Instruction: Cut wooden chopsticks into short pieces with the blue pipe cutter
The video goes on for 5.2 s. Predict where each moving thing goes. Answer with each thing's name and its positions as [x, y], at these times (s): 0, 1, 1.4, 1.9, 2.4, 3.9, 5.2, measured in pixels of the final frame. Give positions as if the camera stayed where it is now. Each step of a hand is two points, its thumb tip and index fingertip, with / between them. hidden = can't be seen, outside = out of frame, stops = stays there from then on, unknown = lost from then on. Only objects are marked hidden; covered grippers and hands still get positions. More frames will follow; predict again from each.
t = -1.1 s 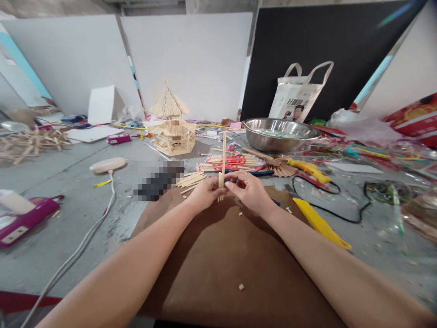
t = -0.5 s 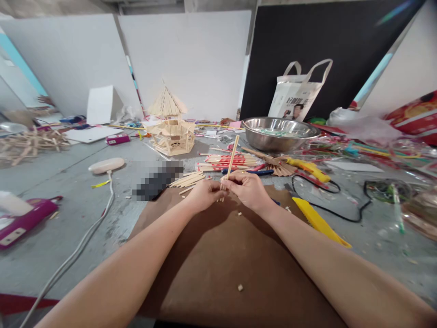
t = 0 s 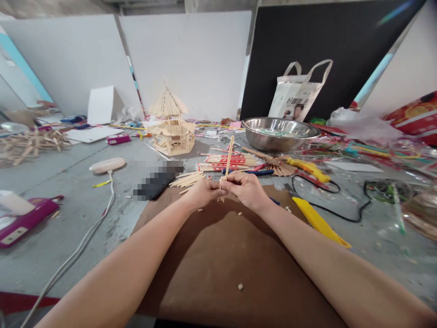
blue pipe cutter: [275, 202] [275, 202] [275, 202] hidden hidden hidden [247, 181]
left hand: [227, 193]/[224, 198] [229, 194]/[229, 196] [228, 194]/[230, 199] [229, 193]/[232, 198] [230, 195]/[233, 198] [227, 193]/[234, 180] [225, 184]/[225, 188]
right hand: [222, 183]/[222, 187] [222, 184]/[220, 185] [222, 185]/[220, 186] [224, 184]/[222, 186] [224, 184]/[223, 186] [226, 181]/[225, 183] [245, 189]/[253, 183]

